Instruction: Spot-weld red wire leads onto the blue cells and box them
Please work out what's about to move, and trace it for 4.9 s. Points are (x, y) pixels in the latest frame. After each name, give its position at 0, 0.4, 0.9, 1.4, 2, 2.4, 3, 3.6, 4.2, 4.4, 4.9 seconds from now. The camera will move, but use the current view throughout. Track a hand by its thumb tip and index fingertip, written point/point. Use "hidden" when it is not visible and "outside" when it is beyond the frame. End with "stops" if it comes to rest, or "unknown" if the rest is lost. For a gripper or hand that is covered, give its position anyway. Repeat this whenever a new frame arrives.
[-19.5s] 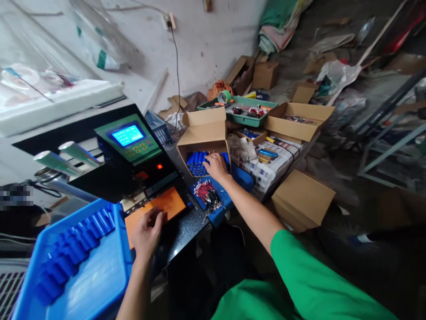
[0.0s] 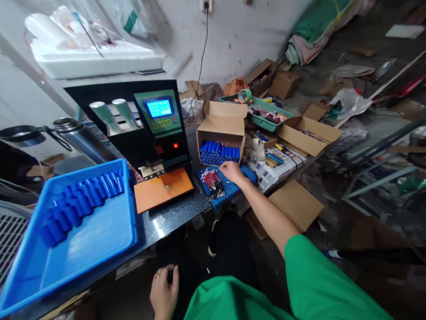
blue cylindrical cell: hidden hidden hidden hidden hidden hidden hidden hidden (146, 196) (161, 187) (162, 187)
short red wire lead: hidden hidden hidden (229, 152) (188, 207) (178, 220) (182, 242) (191, 248) (194, 227) (200, 228) (178, 183)
left hand: (177, 267)/(174, 270) (175, 270)/(173, 271) (174, 271)/(172, 272) (176, 261)/(174, 255) (187, 219)/(187, 218) (179, 224)/(177, 231) (161, 245)/(162, 243) (55, 249)/(56, 237) (158, 193)/(153, 188) (170, 188)/(166, 189) (171, 188)/(168, 190)
right hand: (221, 167)/(219, 170) (210, 170)/(210, 166) (209, 160)/(210, 165) (227, 150)/(223, 157) (188, 198)/(188, 205) (178, 220)/(178, 216) (176, 241)/(182, 240) (187, 247)/(192, 247) (188, 224)/(192, 225) (194, 222)/(197, 224) (173, 182)/(175, 185)

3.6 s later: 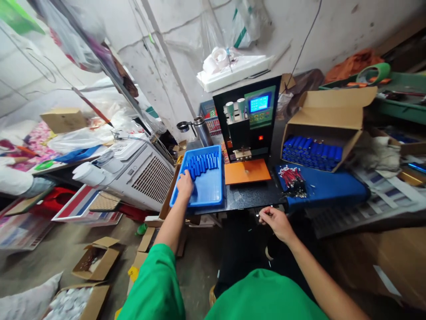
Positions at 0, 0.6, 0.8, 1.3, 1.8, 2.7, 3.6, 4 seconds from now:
blue cylindrical cell: hidden (234, 164) (243, 161) stops
short red wire lead: (261, 215) (267, 200) (272, 203) (259, 161) (249, 157) (248, 157) (251, 159) (251, 161)
left hand: (188, 179)/(188, 174) (242, 164)/(239, 160) (250, 164)/(246, 164) stops
right hand: (259, 212)/(261, 216) (263, 195)/(265, 198) (268, 196)/(269, 200) (256, 159)/(256, 162) (247, 156)/(247, 159) (246, 157)/(247, 160) (250, 160)/(253, 165) (250, 161)/(251, 165)

